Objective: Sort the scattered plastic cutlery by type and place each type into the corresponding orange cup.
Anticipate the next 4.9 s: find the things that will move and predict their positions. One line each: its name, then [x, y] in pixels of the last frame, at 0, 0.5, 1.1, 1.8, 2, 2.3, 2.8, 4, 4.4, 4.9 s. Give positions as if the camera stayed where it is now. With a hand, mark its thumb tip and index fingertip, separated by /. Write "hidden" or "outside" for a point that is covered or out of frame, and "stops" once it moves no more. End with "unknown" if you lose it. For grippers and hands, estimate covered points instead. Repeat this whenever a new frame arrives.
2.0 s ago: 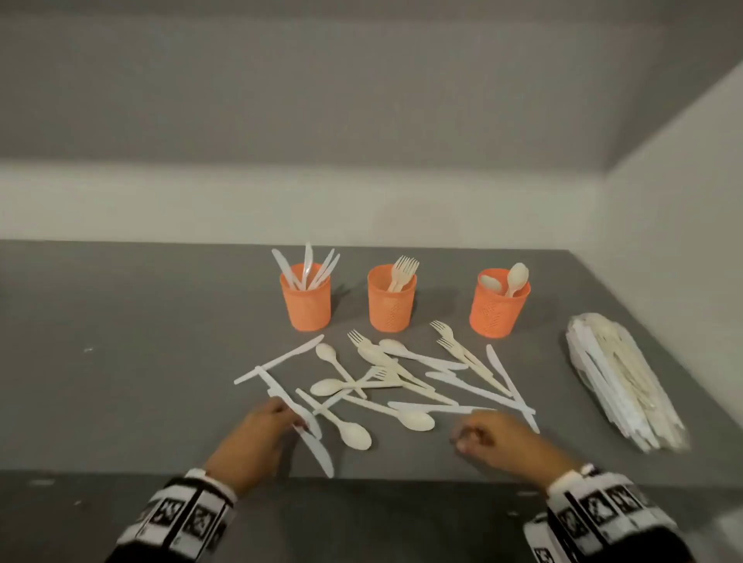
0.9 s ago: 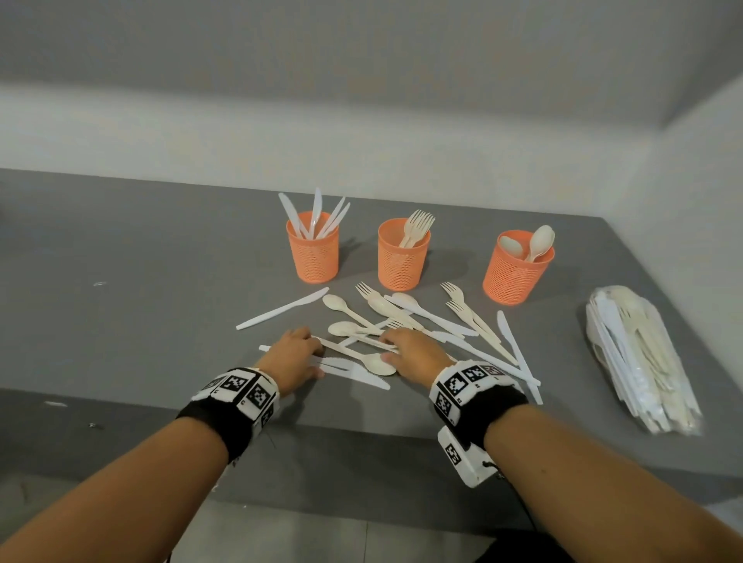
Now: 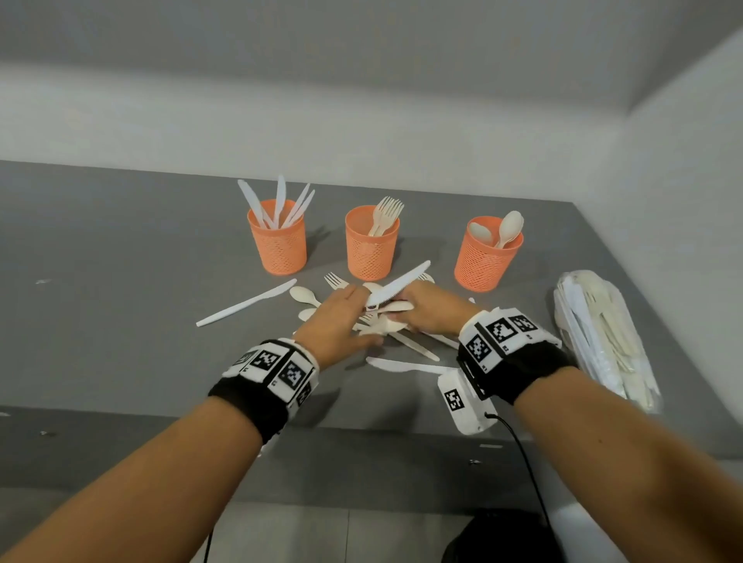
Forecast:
bunch of mixed plastic cutlery: [374, 304] [373, 265] [361, 273] [356, 265] [358, 259] [383, 248] [385, 231] [340, 214] [331, 220] [332, 219]
bunch of plastic knives, forks and spoons: [443, 325] [443, 325] [413, 308] [434, 300] [441, 269] [431, 243] [399, 245] hidden hidden hidden
left hand: [384, 333]/[373, 306] [384, 276]/[383, 284] [376, 273]/[375, 284] [371, 270]/[369, 276] [376, 262]/[370, 271] [412, 243]/[407, 252] [402, 229]/[394, 244] [353, 207]/[357, 211] [339, 213]/[348, 220] [349, 228]/[348, 213]
right hand: [389, 310]/[377, 306] [458, 388]/[473, 316] [419, 326]/[442, 295] [449, 308]/[450, 301] [455, 289]/[457, 284] [420, 247]/[417, 241] [385, 243]/[375, 262] [371, 250]/[376, 246] [360, 251]/[352, 250] [364, 206]/[367, 211]

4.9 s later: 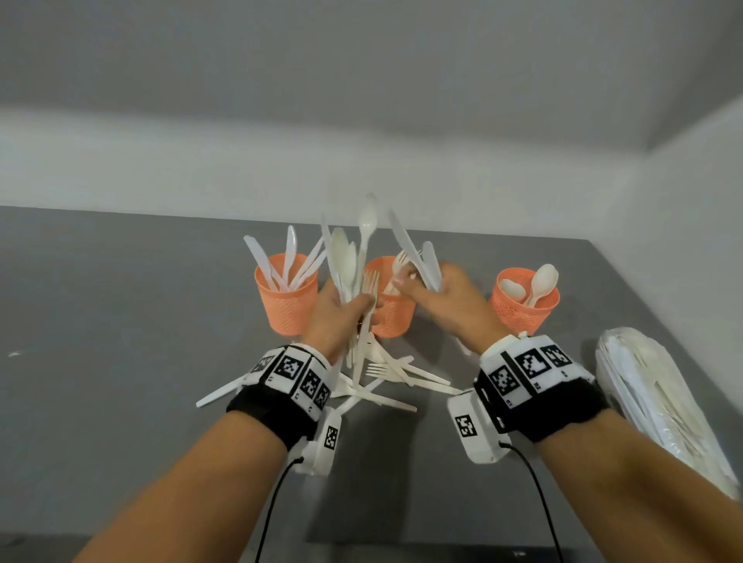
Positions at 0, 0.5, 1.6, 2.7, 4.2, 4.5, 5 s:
bunch of mixed plastic cutlery: [351, 284] [333, 285] [245, 291] [309, 279] [381, 289] [387, 296] [380, 299]
left hand: [371, 295]/[368, 277] [335, 302]/[324, 277] [259, 302]/[251, 282] [331, 304]/[312, 264] [398, 281]/[405, 265] [392, 267]/[404, 260] [378, 273]/[375, 256]
right hand: [393, 278]/[395, 283] [318, 237]/[340, 232] [321, 163]/[312, 171] [309, 236]/[305, 233] [398, 311]/[390, 313] [412, 326]/[405, 336] [422, 335]/[415, 343]

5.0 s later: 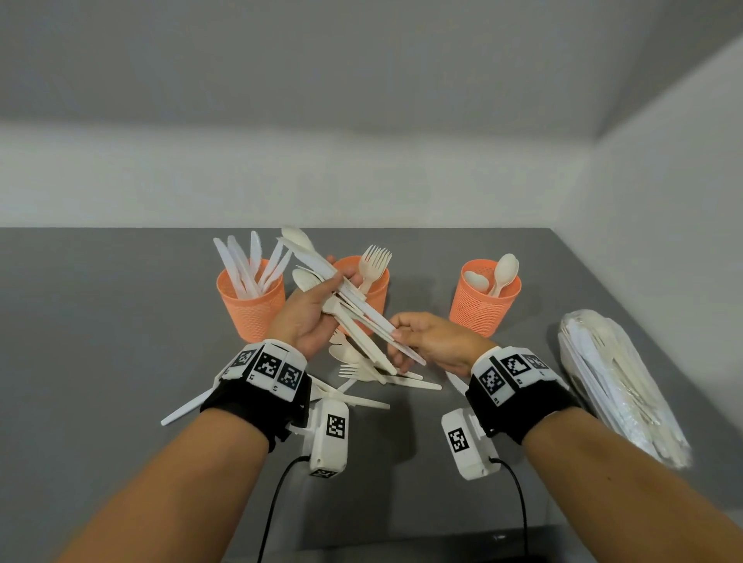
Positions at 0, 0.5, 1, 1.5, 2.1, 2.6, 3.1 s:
bunch of mixed plastic cutlery: [345, 300] [319, 293] [260, 295] [234, 318] [252, 306] [304, 296] [337, 292]
left hand: [341, 273]/[337, 257] [324, 272]/[316, 253] [258, 263]/[254, 264] [249, 296]/[249, 285] [278, 299]/[280, 297] [297, 258]/[305, 273] [336, 265]/[351, 273]
right hand: [390, 333]/[382, 341] [382, 327]/[370, 336] [376, 337]/[371, 354] [287, 212]/[272, 211] [276, 230]/[270, 216] [326, 323]/[323, 319] [380, 290]/[377, 292]

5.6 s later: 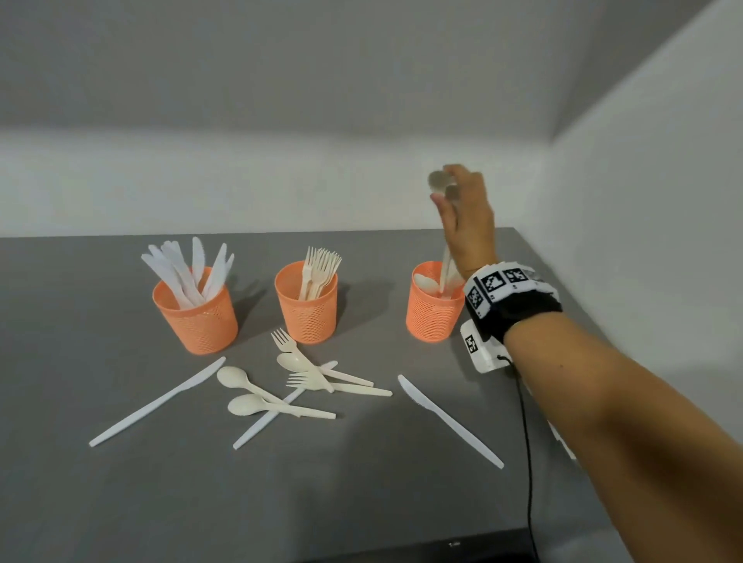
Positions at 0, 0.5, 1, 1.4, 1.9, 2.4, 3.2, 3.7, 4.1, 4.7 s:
white plastic knife: [159, 402] [159, 402] [159, 402] [180, 406] [204, 402] [257, 386] [259, 384] [260, 410] [235, 363] hidden
white plastic knife: [450, 421] [450, 421] [450, 421] [415, 408] [368, 376] hidden hidden [349, 399] [328, 358] hidden
white plastic knife: [282, 405] [282, 405] [282, 405] [282, 405] [282, 405] [282, 405] [282, 405] [267, 428] hidden hidden
cream plastic spoon: [280, 409] [280, 409] [280, 409] [280, 409] [280, 409] [285, 428] hidden hidden hidden hidden
cream plastic fork: [302, 359] [302, 359] [302, 359] [302, 359] [302, 359] [290, 373] [333, 383] [326, 384] [313, 324] hidden
cream plastic fork: [339, 387] [339, 387] [339, 387] [339, 387] [339, 387] [316, 389] [371, 398] [370, 398] [347, 366] hidden
cream plastic spoon: [325, 371] [325, 371] [325, 371] [325, 371] [325, 371] [306, 387] [358, 403] [354, 402] [334, 371] hidden
small bunch of mixed plastic cutlery: hidden hidden hidden hidden hidden hidden [266, 386] [276, 413] [248, 361] [265, 333]

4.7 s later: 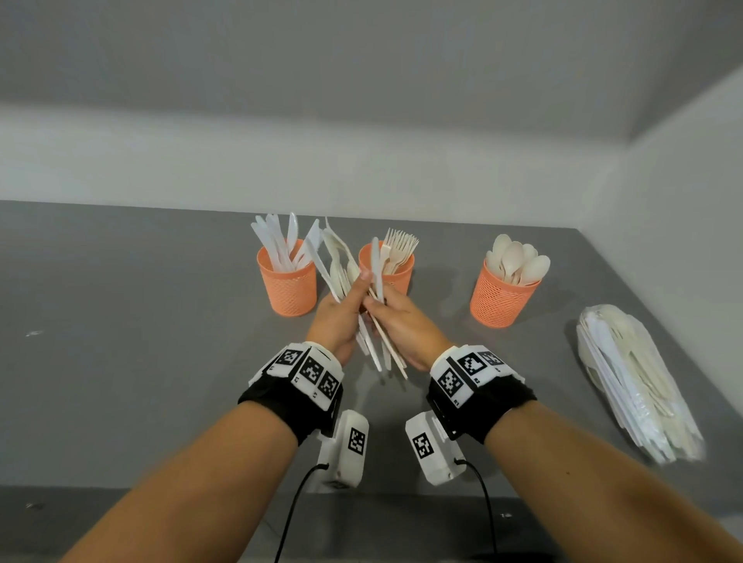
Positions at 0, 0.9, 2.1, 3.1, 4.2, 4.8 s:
small bunch of mixed plastic cutlery: [360, 296] [338, 276] [324, 267] [265, 280] [321, 287] [326, 278]
left hand: [369, 274]/[378, 276] [355, 258]/[355, 257] [346, 273]/[342, 263] [275, 262]/[277, 249] [332, 275]/[350, 259] [336, 260]/[334, 239]
right hand: [363, 298]/[351, 280] [395, 287]/[387, 295] [348, 310]/[352, 294] [336, 201]/[329, 200] [333, 221]/[339, 202] [335, 287]/[339, 281]

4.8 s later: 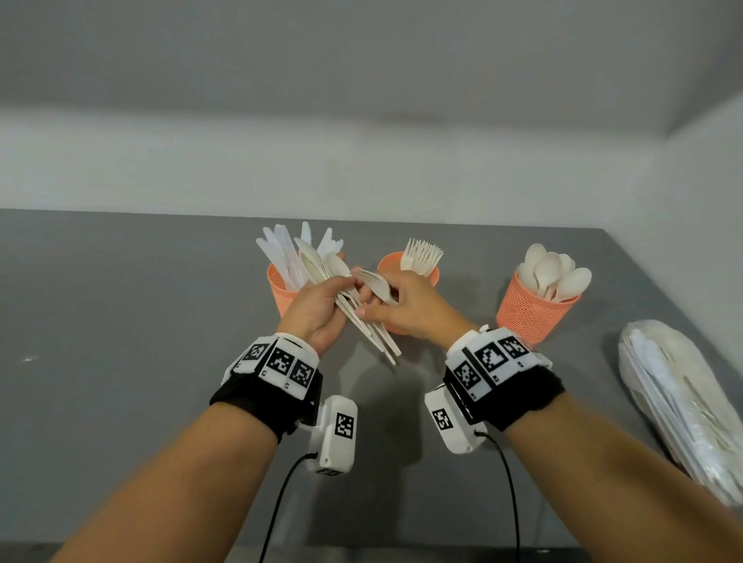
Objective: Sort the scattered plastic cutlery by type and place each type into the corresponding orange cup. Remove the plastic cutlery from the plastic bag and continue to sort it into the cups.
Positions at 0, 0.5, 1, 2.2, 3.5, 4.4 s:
small bunch of mixed plastic cutlery: [346, 300] [361, 302] [361, 305] hidden [548, 282] [548, 282]
left hand: [356, 279]/[353, 255] [358, 256]/[371, 269] [368, 270]/[374, 265] unknown
right hand: [357, 310]/[362, 304] [368, 295]/[375, 305] [435, 221]/[433, 209] unknown

